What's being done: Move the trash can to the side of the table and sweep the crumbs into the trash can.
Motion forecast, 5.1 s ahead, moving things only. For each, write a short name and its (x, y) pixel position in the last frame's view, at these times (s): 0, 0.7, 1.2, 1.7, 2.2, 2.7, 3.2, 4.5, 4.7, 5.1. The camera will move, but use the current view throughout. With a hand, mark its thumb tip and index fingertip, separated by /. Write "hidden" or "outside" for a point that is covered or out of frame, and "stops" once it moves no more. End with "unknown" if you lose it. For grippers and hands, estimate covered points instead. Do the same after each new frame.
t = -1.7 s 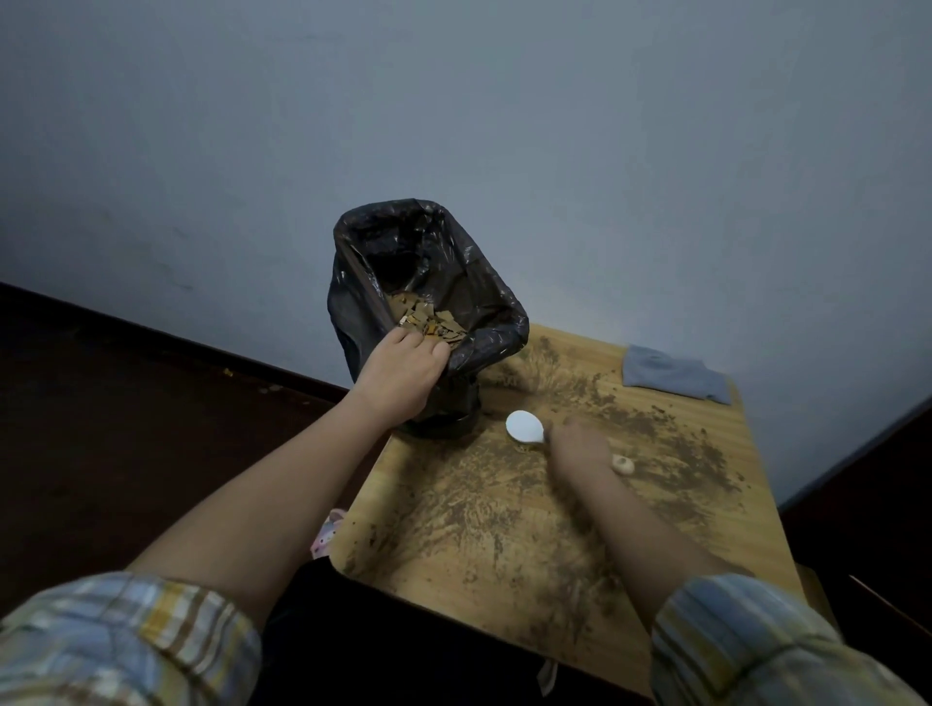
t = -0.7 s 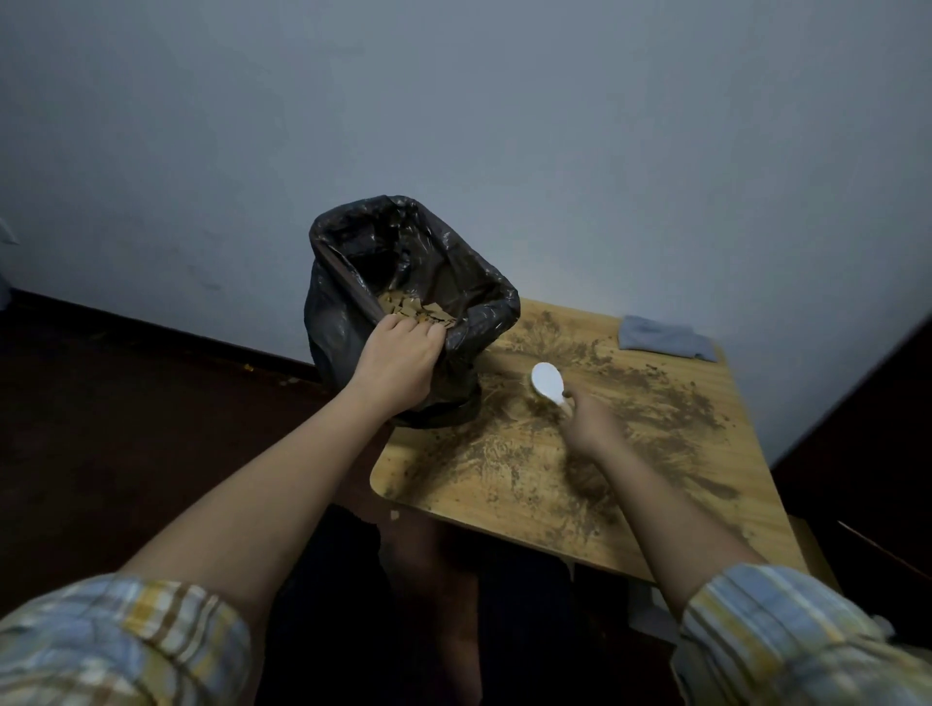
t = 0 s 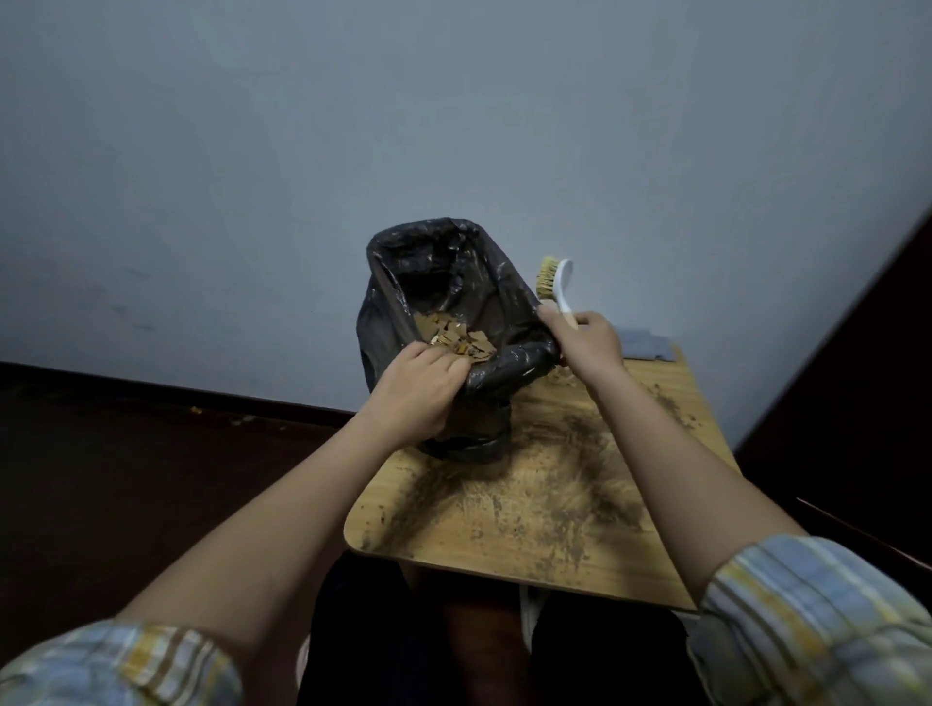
trash can with black liner: (454, 335) (493, 399) (425, 367) (314, 332) (274, 418) (330, 463) (343, 470) stops
white brush with wooden handle: (571, 320) (574, 336) (499, 322) (389, 306) (419, 395) (551, 428) (558, 443) (465, 417) (439, 413) (447, 406)
left hand: (441, 397)/(451, 384) (444, 354)/(407, 343) (370, 352)/(361, 343) (265, 337)/(245, 310) (243, 429)/(225, 391) (296, 480)/(287, 443) (315, 487)/(309, 440) (311, 482)/(308, 433) stops
right hand: (541, 303)/(557, 324) (564, 355)/(568, 344) (491, 337)/(490, 322) (372, 318)/(377, 307) (399, 392)/(403, 383) (525, 429)/(509, 404) (529, 436)/(519, 430) (441, 416)/(429, 411) (415, 415)/(405, 409) (424, 408)/(408, 397)

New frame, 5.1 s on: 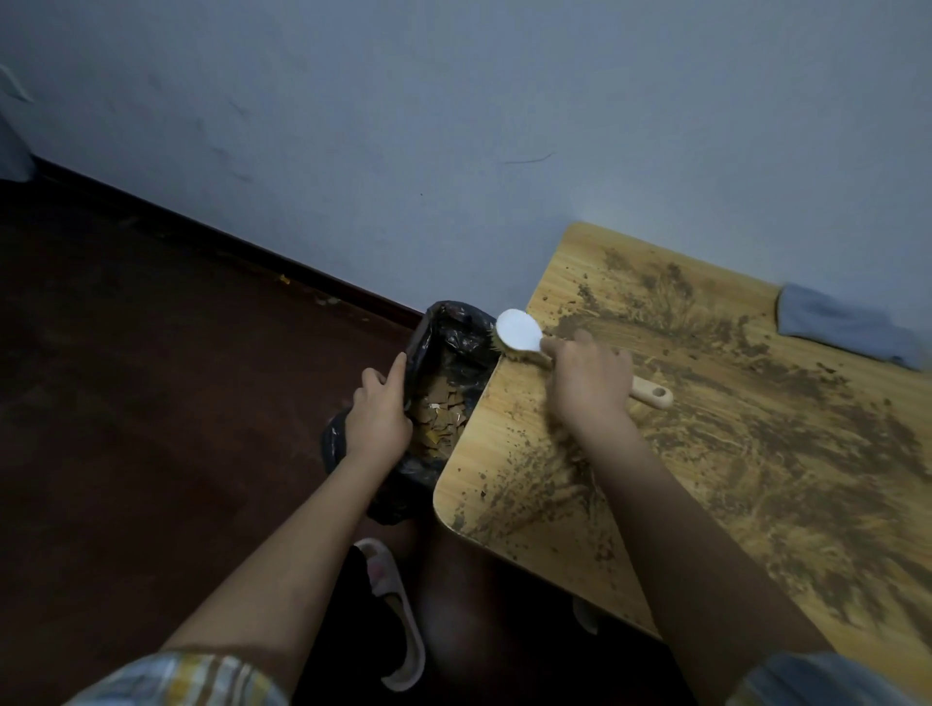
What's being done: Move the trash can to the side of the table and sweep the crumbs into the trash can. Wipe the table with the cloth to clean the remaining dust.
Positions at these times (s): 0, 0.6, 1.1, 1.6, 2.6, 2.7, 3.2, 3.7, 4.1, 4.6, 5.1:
trash can with black liner: (431, 408) (420, 407) (385, 391) (290, 297) (835, 284) (858, 305) (831, 364) (855, 362) (870, 366) stops
white brush with wooden handle: (582, 360) (617, 378) (630, 403) (624, 398) (624, 398) (624, 398) (624, 398) (624, 398) (634, 401) (633, 382) (737, 336)
left hand: (392, 412)/(398, 351) (380, 411)/(381, 351) (335, 401)/(326, 338) (191, 310)/(155, 233) (869, 229)/(827, 206) (896, 249)/(857, 220) (866, 355)/(825, 320) (824, 368)/(813, 357) (658, 375)/(659, 372) (632, 374)/(630, 371) (744, 361)/(755, 314)
right hand: (563, 362)/(541, 339) (602, 370)/(592, 345) (533, 351)/(535, 332) (362, 321)/(408, 319) outside outside outside outside (686, 403)/(677, 381) (665, 407)/(675, 401) (781, 359)/(787, 367)

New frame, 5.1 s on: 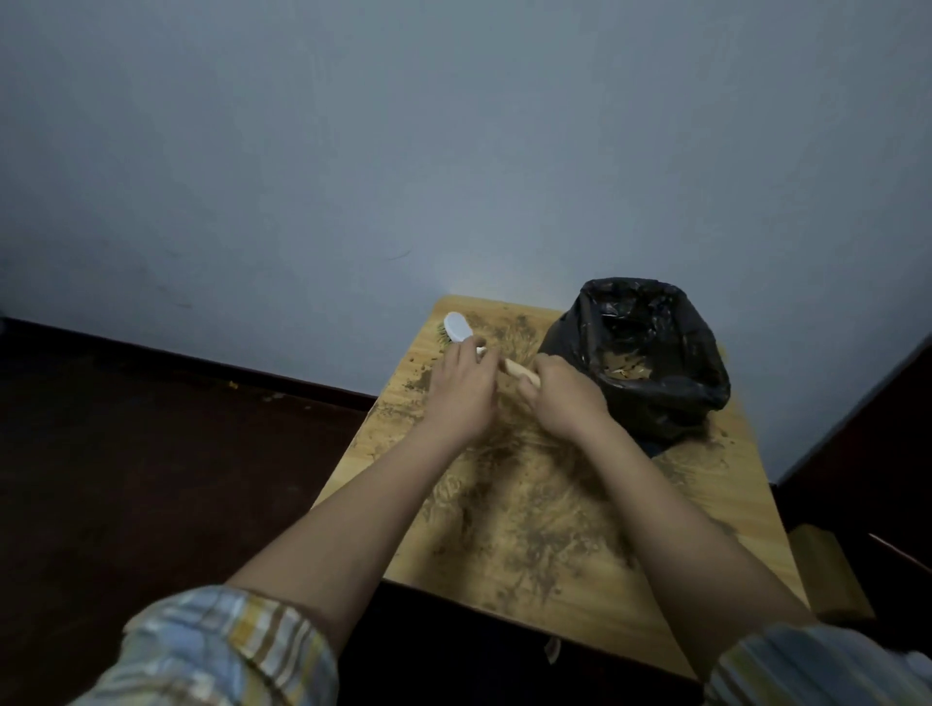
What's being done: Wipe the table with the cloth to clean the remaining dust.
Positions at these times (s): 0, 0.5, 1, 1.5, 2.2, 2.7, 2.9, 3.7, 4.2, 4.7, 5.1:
trash can with black liner: (638, 361) (638, 361) (638, 361) (638, 361) (638, 361) (638, 361) (638, 361) (626, 368) (635, 375) (685, 357) (677, 362)
white brush with wooden handle: (504, 362) (539, 351) (527, 321) (538, 332) hidden hidden hidden (517, 340) stops
blue-gray cloth: (683, 342) (683, 342) (683, 342) (683, 342) (693, 356) (699, 245) (686, 199) (558, 282) (568, 304) (584, 303) (591, 324)
left hand: (489, 379)/(496, 345) (532, 354)/(542, 344) (533, 327)/(522, 325) (533, 333)/(532, 338) (596, 270)/(593, 269) (684, 237)/(669, 213) (708, 218)/(685, 178) (526, 281)/(526, 275) (535, 303)/(539, 298) (557, 303)/(556, 296) (563, 314)/(566, 311)
right hand: (520, 373)/(533, 378) (582, 351)/(575, 343) (662, 308)/(663, 290) (710, 335)/(698, 333) (707, 339)/(708, 348) (758, 198)/(757, 203) (751, 158)/(752, 164) (683, 365)/(729, 357) (705, 373)/(707, 368) (777, 355)/(771, 345) (760, 349)/(791, 344)

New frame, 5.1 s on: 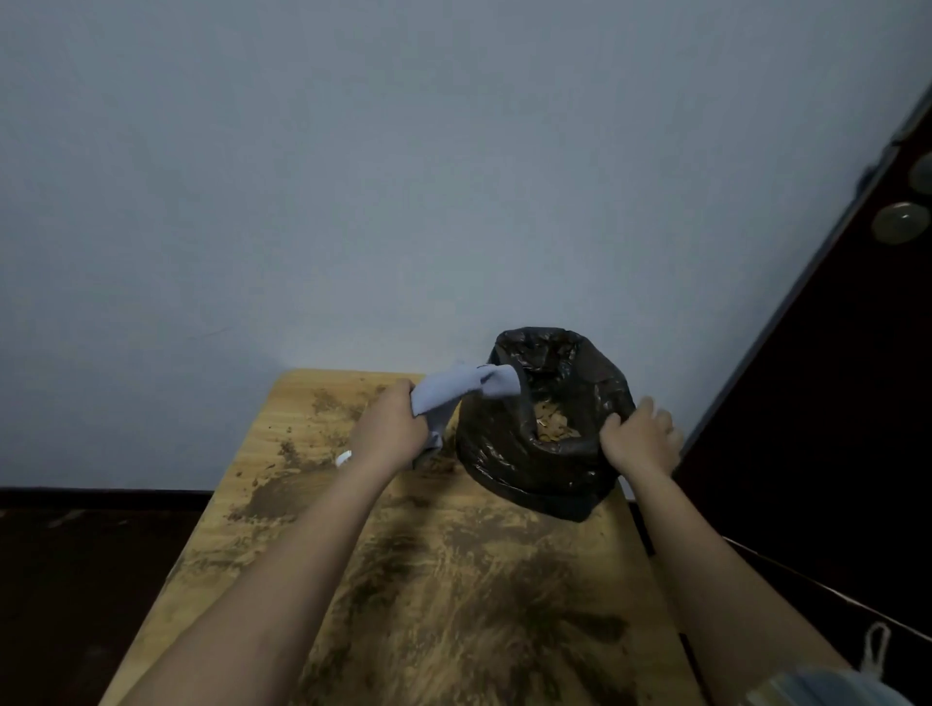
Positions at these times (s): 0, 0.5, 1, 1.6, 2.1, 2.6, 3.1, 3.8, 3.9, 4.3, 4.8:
trash can with black liner: (545, 422) (566, 408) stops
white brush with wooden handle: (357, 453) (357, 453) (357, 453) (368, 416) (314, 389) (290, 407) (287, 419) (287, 425) (288, 426) (266, 416) (252, 421)
blue-gray cloth: (454, 392) (446, 462) (431, 406) (432, 373) (429, 405) (407, 416) (432, 404) (392, 407) (387, 411) (392, 395) (373, 419)
left hand: (411, 410)/(415, 403) (406, 431)/(435, 420) (359, 403)/(360, 393) (389, 418)/(382, 419) (348, 387)/(335, 397) (319, 402)/(306, 416) (310, 411)/(306, 423) (308, 415)/(304, 427) (309, 415)/(306, 425) (288, 408)/(288, 408) (268, 411)/(264, 408)
right hand: (616, 416)/(641, 404) (401, 432)/(406, 389) (424, 371)/(428, 371) (425, 341)/(432, 345) (414, 380)/(421, 369) (395, 391)/(375, 388) (424, 375)/(414, 366) (382, 379)/(364, 371) (373, 385)/(350, 381) (375, 358)/(358, 357) (349, 392)/(330, 390)

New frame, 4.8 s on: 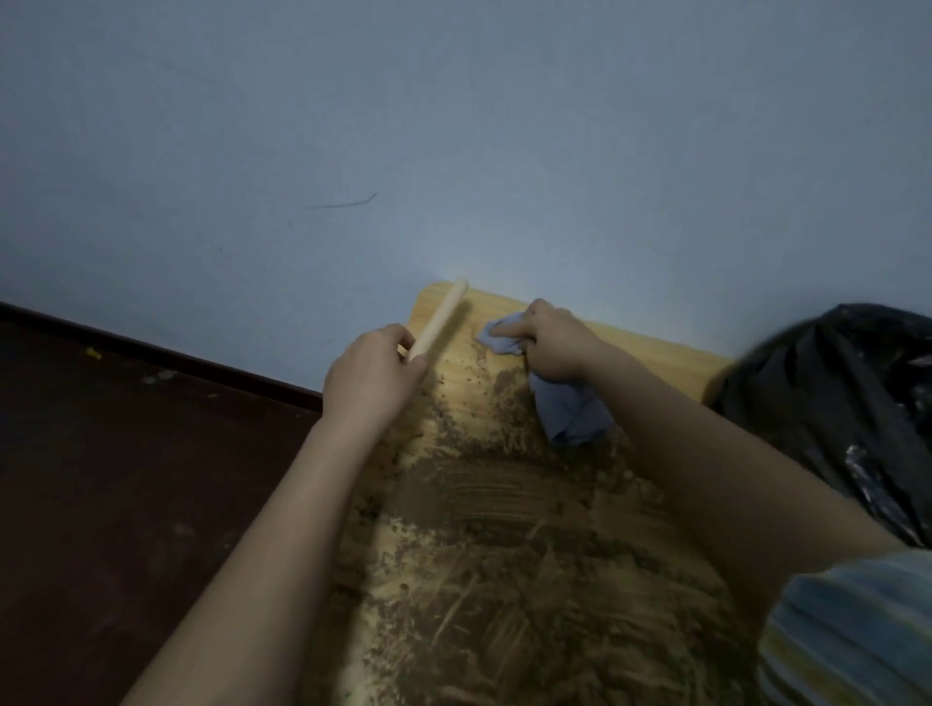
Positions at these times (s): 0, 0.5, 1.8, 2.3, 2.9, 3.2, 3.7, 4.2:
trash can with black liner: (837, 425) (837, 425) (837, 425) (837, 425) (837, 425) (837, 425) (784, 440) (770, 438)
white brush with wooden handle: (408, 367) (370, 371) (463, 329) (543, 324) (554, 328) stops
blue-gray cloth: (553, 384) (511, 349) (604, 397) (662, 392) (819, 389) outside outside outside
left hand: (425, 350)/(417, 343) (383, 345)/(374, 357) (484, 316)/(480, 317) (547, 320)/(561, 310) (704, 274)/(711, 254) outside outside/(913, 451) (921, 488)/(877, 461)
right hand: (527, 336)/(495, 325) (516, 302)/(492, 279) (614, 338)/(584, 313) (694, 351)/(678, 311) (868, 328)/(861, 258) outside outside outside

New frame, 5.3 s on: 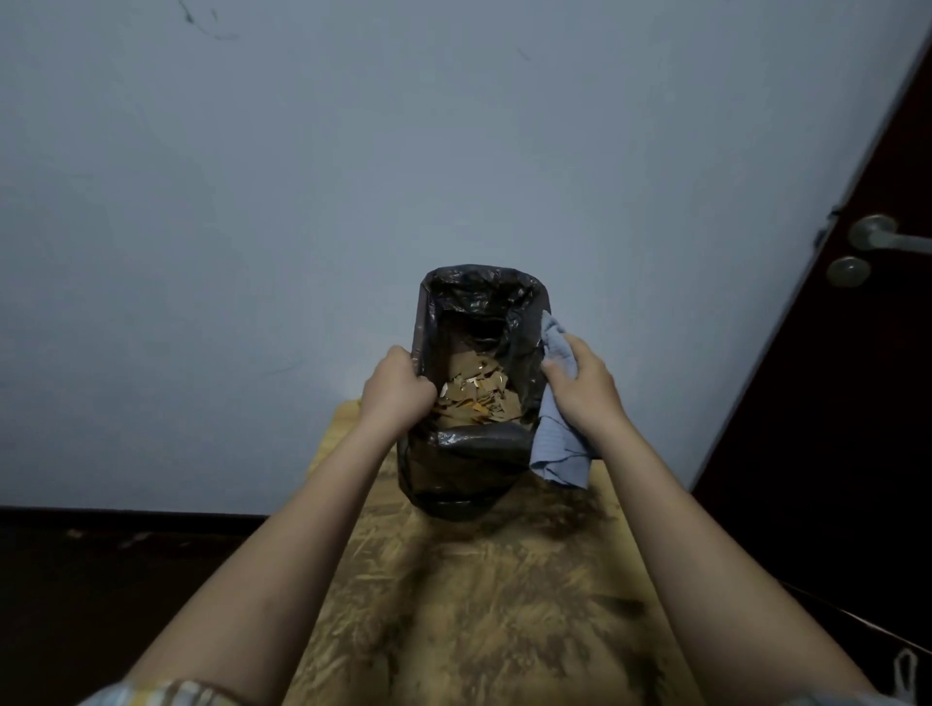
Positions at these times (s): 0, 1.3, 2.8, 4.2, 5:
trash can with black liner: (475, 390) (346, 395) (278, 434) (202, 435) (186, 468)
blue-gray cloth: (558, 408) (393, 428) (338, 466) (317, 430) (283, 469)
left hand: (416, 381)/(411, 373) (264, 404)/(250, 387) (184, 466)/(161, 452) (75, 480)/(36, 457) (41, 487)/(7, 450)
right hand: (545, 359)/(551, 335) (387, 393)/(401, 359) (334, 429)/(351, 391) (307, 381)/(336, 357) (257, 424)/(282, 398)

